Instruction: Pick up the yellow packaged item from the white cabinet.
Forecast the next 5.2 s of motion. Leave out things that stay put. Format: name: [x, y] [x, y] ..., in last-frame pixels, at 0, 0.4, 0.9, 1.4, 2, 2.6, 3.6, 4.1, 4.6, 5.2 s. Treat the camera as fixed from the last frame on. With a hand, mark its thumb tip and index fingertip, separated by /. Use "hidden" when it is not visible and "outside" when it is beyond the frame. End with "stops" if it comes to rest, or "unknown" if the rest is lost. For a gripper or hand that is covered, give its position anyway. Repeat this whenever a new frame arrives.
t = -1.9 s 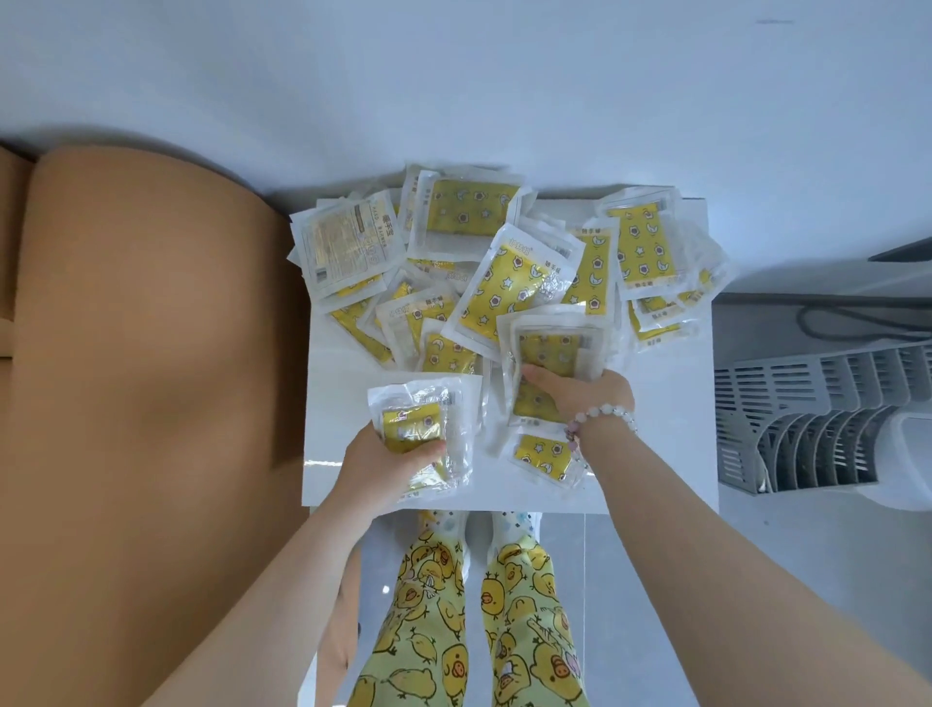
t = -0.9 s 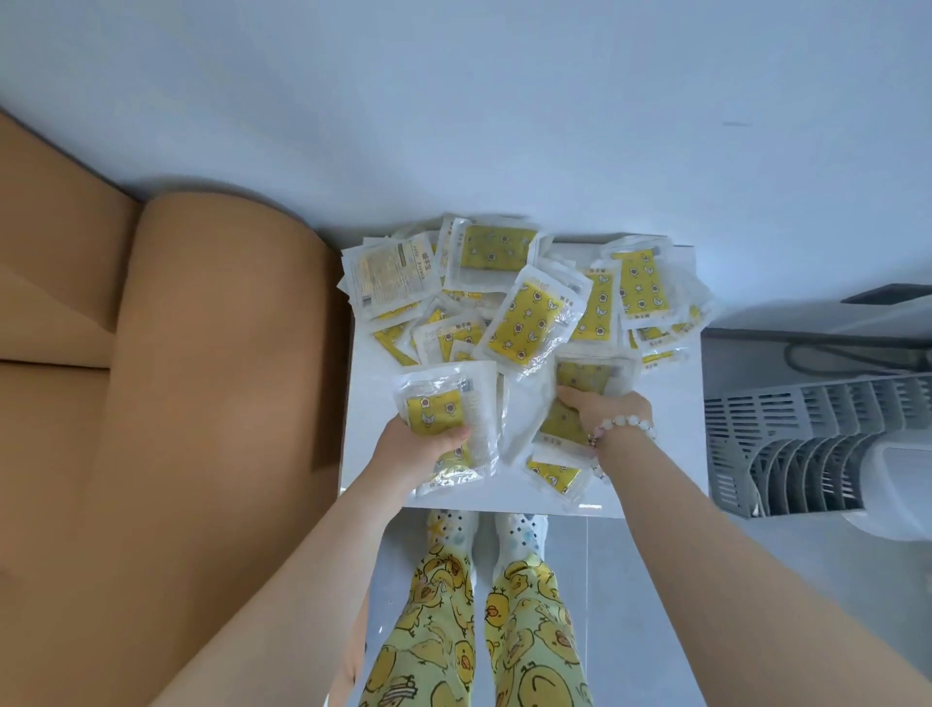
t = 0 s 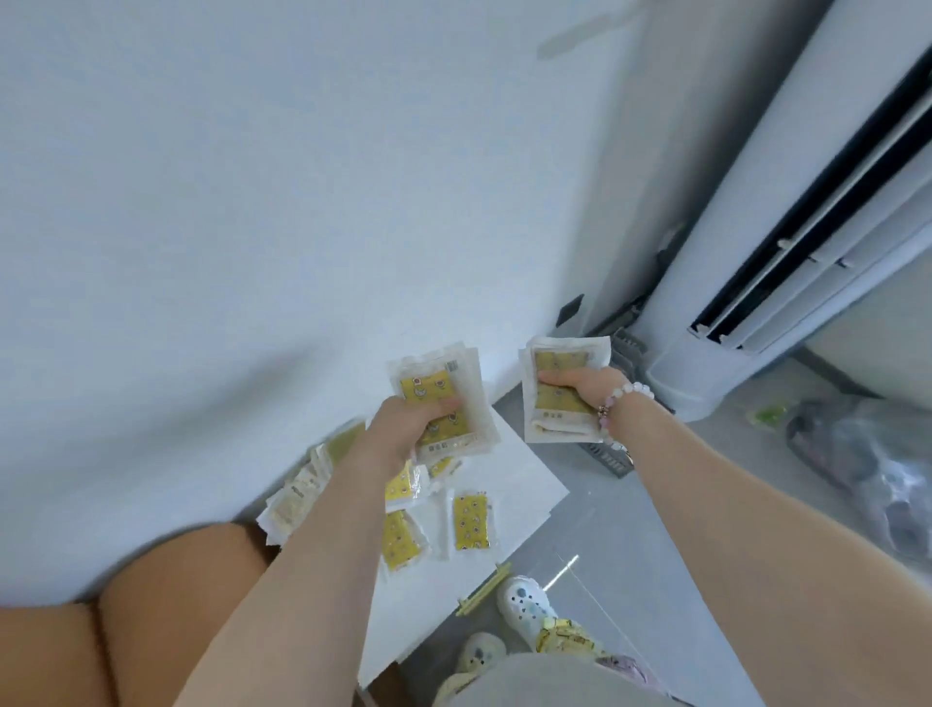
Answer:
stack of yellow packets: [441, 404] [627, 429] outside hidden hidden hidden hidden hidden hidden hidden
stack of yellow packets: [565, 388] [757, 483] outside outside hidden hidden hidden hidden hidden hidden
left hand: [461, 404]/[456, 409] [626, 436]/[617, 431] outside/[907, 705] outside unknown
right hand: [531, 379]/[545, 388] [727, 449]/[731, 464] outside outside unknown

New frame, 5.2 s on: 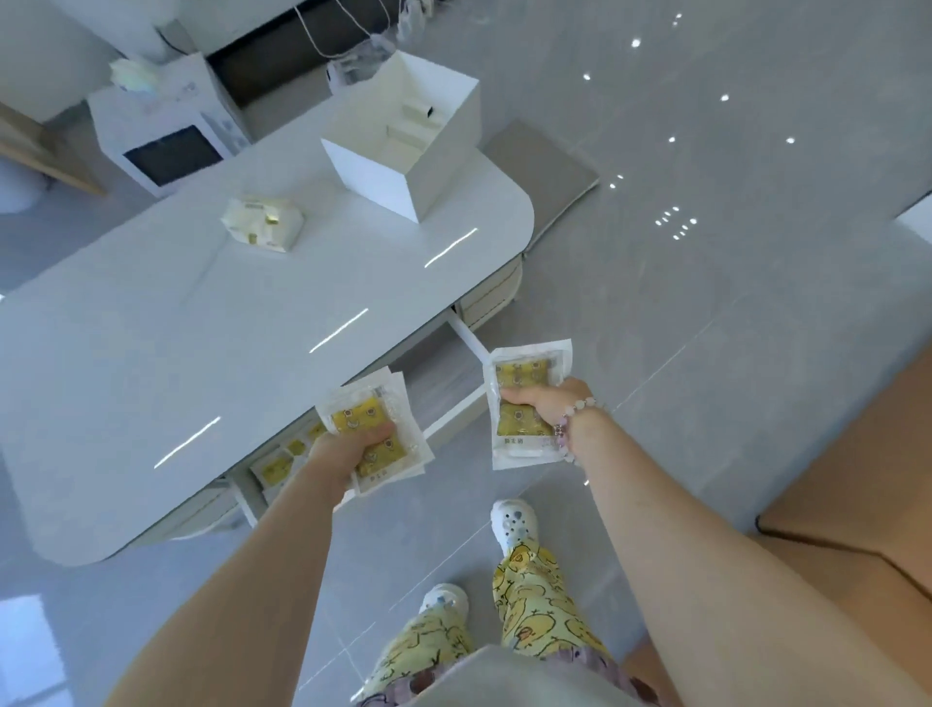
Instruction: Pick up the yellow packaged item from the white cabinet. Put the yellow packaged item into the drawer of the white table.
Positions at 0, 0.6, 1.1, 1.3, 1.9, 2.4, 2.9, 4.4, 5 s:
stack of yellow packets: [374, 431] [342, 419] [316, 458] [324, 458] [333, 461] [312, 470] [312, 470] hidden hidden
stack of yellow packets: [529, 404] [439, 386] [390, 413] [381, 426] [381, 434] [366, 441] [366, 441] hidden hidden
left hand: [395, 426]/[382, 429] [355, 416]/[350, 428] [325, 452]/[317, 466] [332, 452]/[326, 464] [347, 456]/[314, 466] [322, 473]/[303, 463] [80, 550]/[72, 552] unknown
right hand: [498, 390]/[518, 401] [420, 385]/[436, 388] [378, 412]/[395, 408] [370, 424]/[392, 409] [369, 436]/[394, 414] [343, 446]/[357, 414] [133, 443]/[158, 441] unknown

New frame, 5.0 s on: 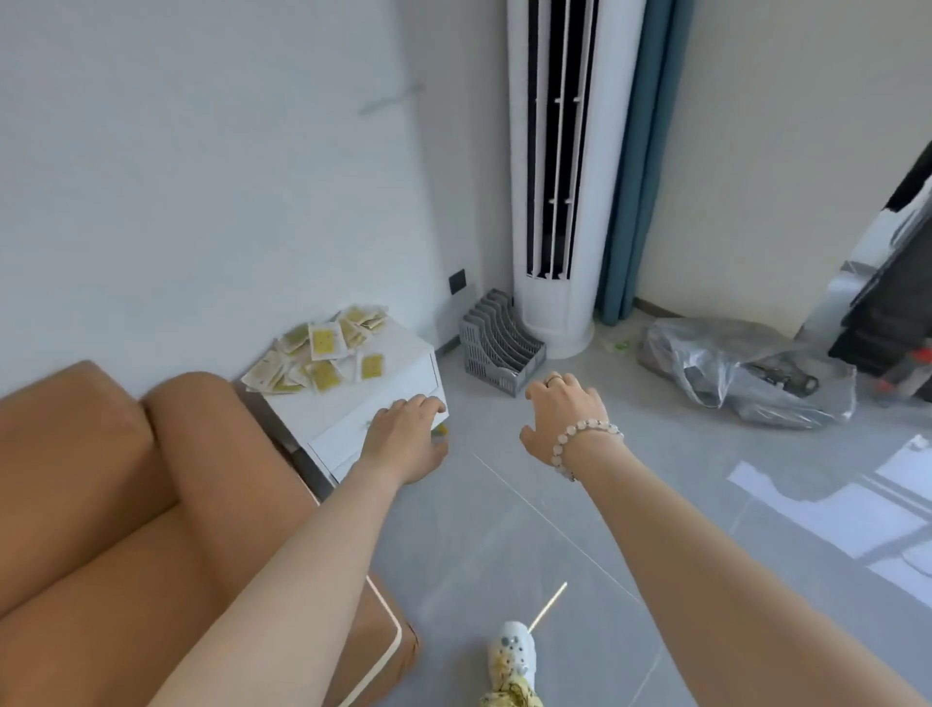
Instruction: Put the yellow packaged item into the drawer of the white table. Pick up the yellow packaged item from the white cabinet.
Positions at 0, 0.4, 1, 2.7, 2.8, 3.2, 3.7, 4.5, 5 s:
stack of yellow packets: [325, 376] [325, 376] [325, 376] [324, 372] [324, 374] [303, 369] [352, 322] [365, 321] [368, 324]
yellow packet: [325, 341] [325, 341] [325, 341] [325, 341] [325, 341] [325, 341] [324, 338] [321, 336] [377, 334]
left hand: [446, 429]/[443, 401] [407, 341]/[398, 325] [384, 292]/[378, 282] [332, 376]/[312, 388] [331, 377]/[316, 390] [306, 373]/[302, 384] [326, 326]/[326, 332] [306, 333]/[309, 332] [355, 328]/[355, 330]
right hand: [526, 412]/[527, 383] [465, 316]/[467, 303] [433, 269]/[433, 264] unknown

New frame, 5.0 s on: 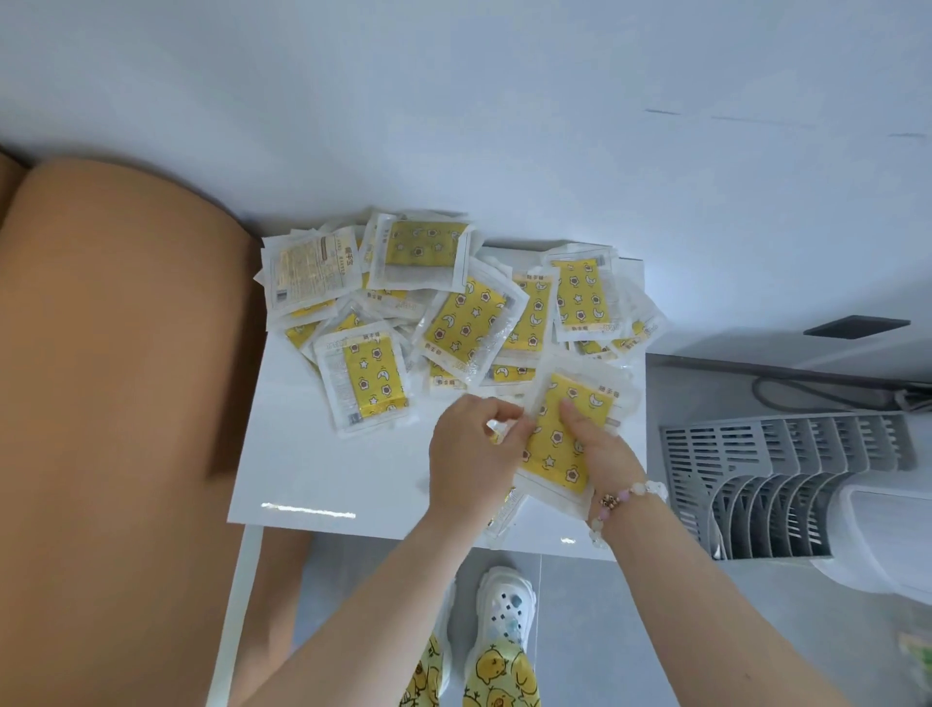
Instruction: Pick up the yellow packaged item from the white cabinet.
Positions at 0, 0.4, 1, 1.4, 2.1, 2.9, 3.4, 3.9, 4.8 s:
stack of yellow packets: [565, 442] [634, 489] [582, 442] [594, 446] [601, 443] [436, 426] outside hidden hidden
yellow packet: [569, 430] [632, 485] hidden hidden hidden hidden hidden hidden hidden
yellow packet: [496, 470] [504, 465] [580, 429] [591, 442] hidden hidden hidden hidden hidden
stack of yellow packets: [469, 322] [469, 322] [469, 322] [495, 310] [600, 451] hidden hidden hidden hidden
left hand: [528, 408]/[524, 408] [502, 465]/[471, 453] [580, 412]/[555, 390] [485, 319]/[422, 284] [530, 406]/[534, 392] [115, 539]/[99, 499] unknown
right hand: [553, 397]/[544, 406] [617, 451]/[612, 459] [588, 406]/[560, 425] [598, 431]/[575, 437] [591, 424]/[577, 431] [352, 417]/[413, 398] unknown

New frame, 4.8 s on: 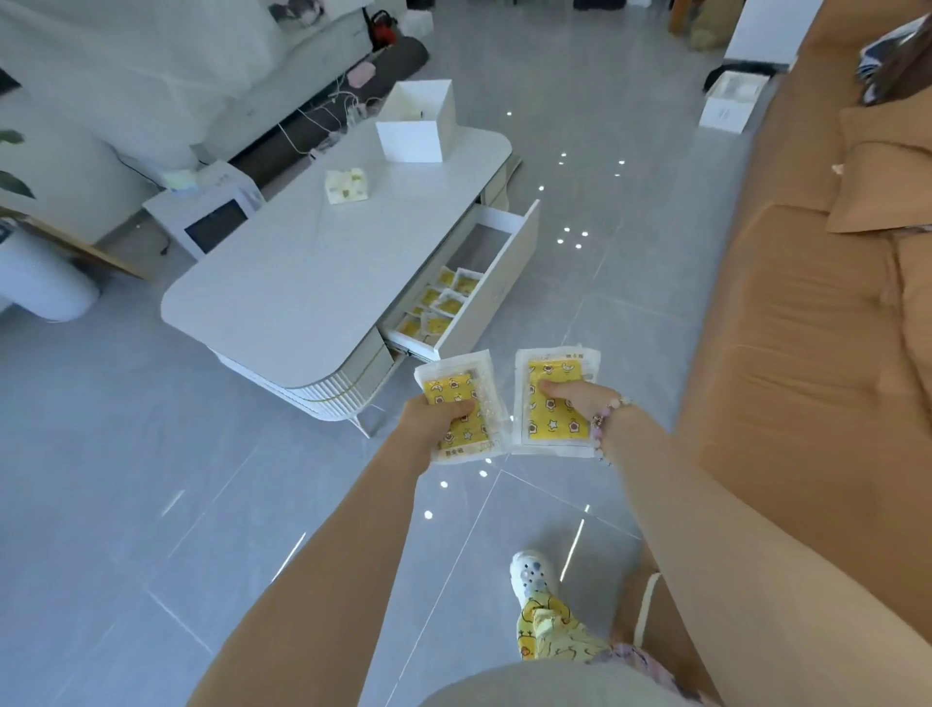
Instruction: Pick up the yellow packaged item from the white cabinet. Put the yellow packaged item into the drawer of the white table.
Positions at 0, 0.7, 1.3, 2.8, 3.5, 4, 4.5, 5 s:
stack of yellow packets: [556, 399] [542, 271] [522, 168] [472, 244] [477, 250] [472, 241] [472, 241] hidden
stack of yellow packets: [460, 407] [469, 273] [437, 184] [452, 256] [457, 251] [458, 241] [458, 241] hidden
left hand: [474, 405]/[468, 400] [476, 283]/[469, 286] [443, 207]/[437, 204] [453, 265]/[446, 279] [457, 269]/[453, 269] [461, 258]/[452, 264] [396, 200]/[390, 207] [299, 199]/[276, 213]
right hand: [536, 379]/[548, 398] [525, 259]/[542, 283] [505, 166]/[523, 184] [464, 247]/[475, 250] [468, 252]/[484, 253] [467, 252]/[472, 249] [395, 168]/[393, 176] [303, 155]/[267, 158]

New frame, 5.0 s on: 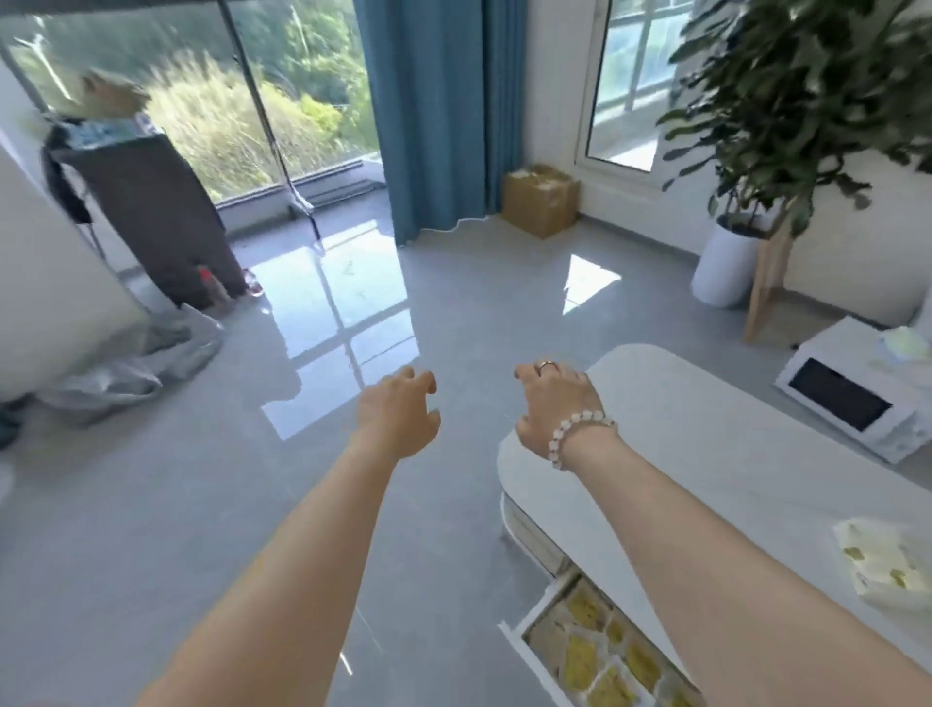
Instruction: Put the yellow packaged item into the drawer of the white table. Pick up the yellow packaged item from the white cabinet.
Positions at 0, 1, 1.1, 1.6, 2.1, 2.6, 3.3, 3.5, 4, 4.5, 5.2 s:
left hand: [438, 400]/[432, 379] outside outside outside outside outside outside outside outside outside outside
right hand: [521, 407]/[518, 369] [15, 390]/[7, 369] outside outside outside outside outside outside outside outside outside

